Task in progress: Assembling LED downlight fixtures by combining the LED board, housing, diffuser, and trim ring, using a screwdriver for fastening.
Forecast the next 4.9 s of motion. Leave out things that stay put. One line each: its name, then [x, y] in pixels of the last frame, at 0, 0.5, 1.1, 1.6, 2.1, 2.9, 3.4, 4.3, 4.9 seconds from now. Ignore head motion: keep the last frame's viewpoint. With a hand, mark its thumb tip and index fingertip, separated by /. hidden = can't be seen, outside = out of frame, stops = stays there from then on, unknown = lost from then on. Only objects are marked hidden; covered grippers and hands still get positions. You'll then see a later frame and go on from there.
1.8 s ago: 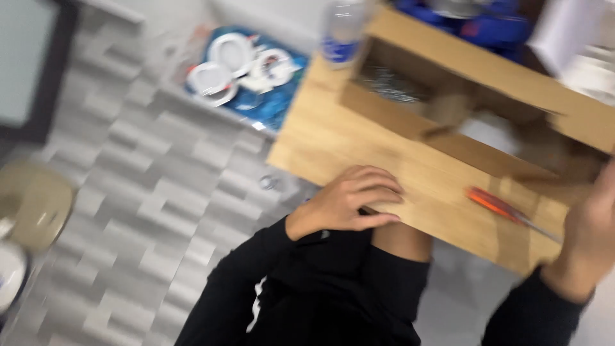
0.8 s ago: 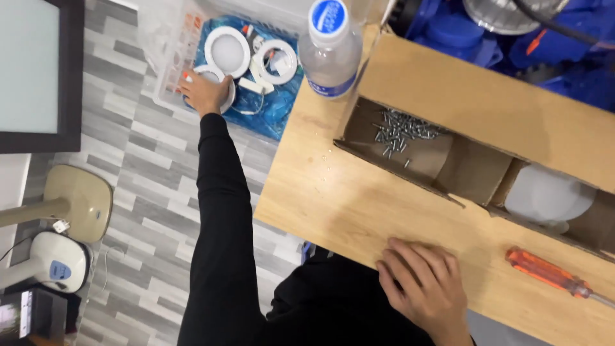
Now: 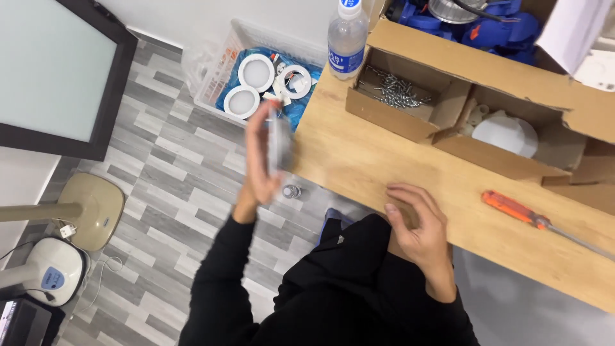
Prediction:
grey LED housing with orange clips: [283, 146] hidden hidden [462, 248] [476, 209] [469, 190] [455, 219] [460, 210] [455, 210]
white trim ring: [273, 146] [478, 305] [510, 313] [457, 258] [398, 177] [378, 148] stops
white diffuser disc: hidden [483, 311] [509, 316] [456, 250] [418, 202] [412, 217] [385, 187] stops
orange-handled screwdriver: [540, 222] [540, 222] [540, 222] [540, 222] [540, 222] [540, 222] [540, 222] [566, 229] [591, 271]
left hand: [284, 183]/[268, 104] [455, 329]/[523, 310] outside/[557, 310] [444, 264]/[454, 207] [372, 157]/[400, 146] [415, 233]/[412, 216] [440, 269]/[435, 210] [466, 237]/[459, 185] [463, 229]/[455, 187]
right hand: [388, 203]/[389, 192] [499, 290]/[479, 251] [459, 295]/[509, 265] [477, 246]/[466, 229] [484, 198]/[477, 190] [471, 186]/[475, 167] [501, 214]/[485, 208] [545, 218]/[565, 210] outside

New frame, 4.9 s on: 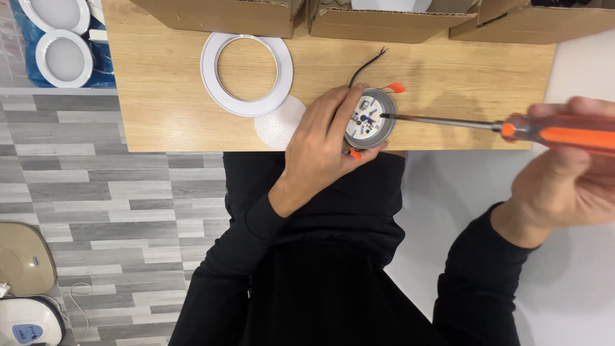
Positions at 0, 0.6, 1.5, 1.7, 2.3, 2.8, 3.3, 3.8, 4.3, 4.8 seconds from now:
orange-handled screwdriver: [519, 128] [497, 120] [487, 129] [486, 129] [493, 133] [489, 131] [472, 151] [469, 143] [491, 151] [485, 135]
right hand: [580, 150]/[572, 114] [544, 132]/[555, 104] [490, 139]/[514, 116] [465, 148]/[502, 116] [542, 146]/[551, 115] [522, 141]/[543, 109] [477, 163]/[473, 164] [454, 156]/[598, 141] [518, 164]/outside [505, 146]/outside

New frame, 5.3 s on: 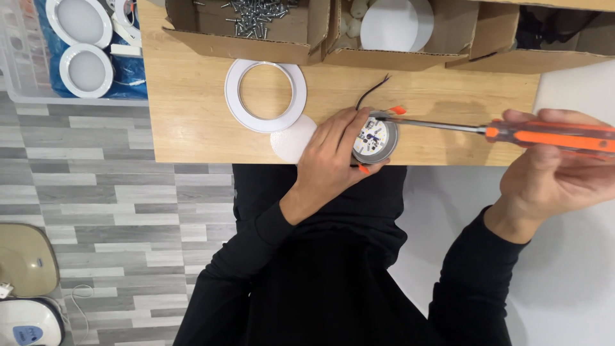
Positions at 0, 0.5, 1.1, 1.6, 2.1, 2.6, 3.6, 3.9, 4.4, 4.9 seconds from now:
grey LED housing with orange clips: [373, 137] [393, 153] [399, 146] [401, 163] [385, 157] [386, 156] [373, 171] [352, 149] outside hidden
orange-handled screwdriver: [500, 132] [456, 173] [442, 167] [427, 173] [424, 171] [440, 173] [441, 199] [472, 143] [471, 125] [470, 125]
left hand: [389, 153]/[366, 112] [399, 175]/[393, 123] [390, 187]/[373, 122] [364, 191]/[379, 141] [360, 185]/[364, 134] [358, 182]/[364, 131] [366, 209]/[355, 158] [338, 177]/[314, 148] [284, 3]/outside unknown
right hand: [547, 132]/[555, 117] [441, 150]/[450, 127] [439, 141]/[426, 131] [454, 130]/[421, 136] [436, 144]/[414, 141] [419, 158]/[416, 151] [394, 191]/[409, 181] [418, 122]/[432, 112] [417, 100]/[436, 95] [417, 102]/[431, 95]

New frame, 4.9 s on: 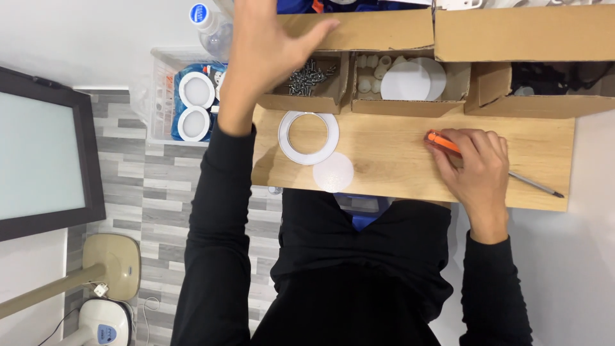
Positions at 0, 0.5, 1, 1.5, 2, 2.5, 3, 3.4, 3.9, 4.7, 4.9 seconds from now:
white diffuser disc: [333, 172] [334, 171] [350, 180] [413, 93] [388, 83] stops
orange-handled screwdriver: [485, 161] [480, 159] [480, 160] [481, 159] [479, 161] [477, 156] [475, 154] [477, 152] [481, 153] [480, 155] [473, 150]
right hand: [432, 142]/[444, 136] [431, 139]/[442, 131] [432, 139]/[442, 130] [431, 139]/[441, 129] [428, 142]/[441, 128] [426, 146]/[441, 133] [424, 147]/[436, 135] [425, 145]/[437, 134] [428, 143]/[439, 133] [438, 140]/[448, 131] [399, 167]/[404, 160]

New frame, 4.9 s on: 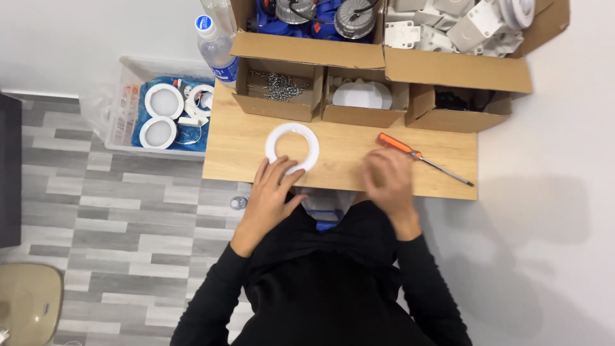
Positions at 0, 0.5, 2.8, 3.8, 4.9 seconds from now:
white trim ring: [292, 149] [325, 198] hidden hidden hidden
white trim ring with frosted diffuser: [158, 134] [158, 134] [158, 134] [156, 132] [167, 210]
left hand: [304, 197]/[304, 171] [305, 196]/[306, 183] [230, 209]/[238, 216] [173, 121]/[139, 124] [209, 265]/[133, 179]
right hand: [364, 166]/[368, 159] [343, 194]/[345, 178] [405, 141]/[397, 161] [281, 156]/[278, 153] [276, 200]/[263, 171]

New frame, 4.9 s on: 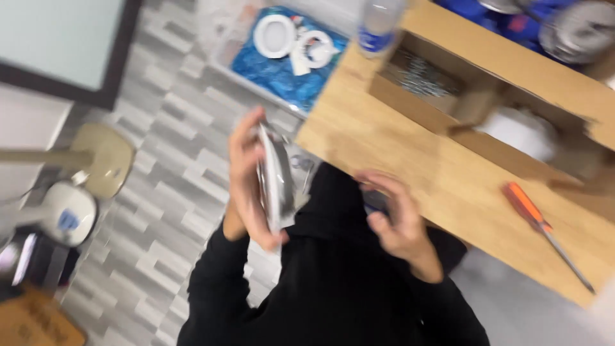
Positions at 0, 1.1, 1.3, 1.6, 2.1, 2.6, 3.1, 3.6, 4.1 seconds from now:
orange-handled screwdriver: [544, 229] [544, 229] [544, 229] [544, 229] [544, 229] [544, 229] [544, 229] [547, 232] [586, 284]
grey LED housing with metal clips: [281, 181] [465, 206] [456, 203] [444, 180] [462, 192] [469, 206] [463, 209] [462, 207] [457, 203]
white trim ring with frosted diffuser: [269, 183] [449, 192] [440, 186] [406, 170] [378, 152] [381, 147] stops
left hand: [289, 257]/[260, 148] [457, 233]/[466, 162] [438, 209]/[450, 148] [384, 159]/[414, 139] [345, 135]/[367, 127] [397, 183]/[381, 138] [464, 240]/[468, 174] [463, 230]/[466, 177] [463, 229]/[461, 176]
right hand: [373, 215]/[370, 174] [475, 217]/[476, 183] [482, 206]/[478, 176] [452, 167]/[467, 147] [511, 188]/[490, 164] [516, 193]/[476, 168] [512, 207]/[500, 183] [532, 215]/[551, 212] outside

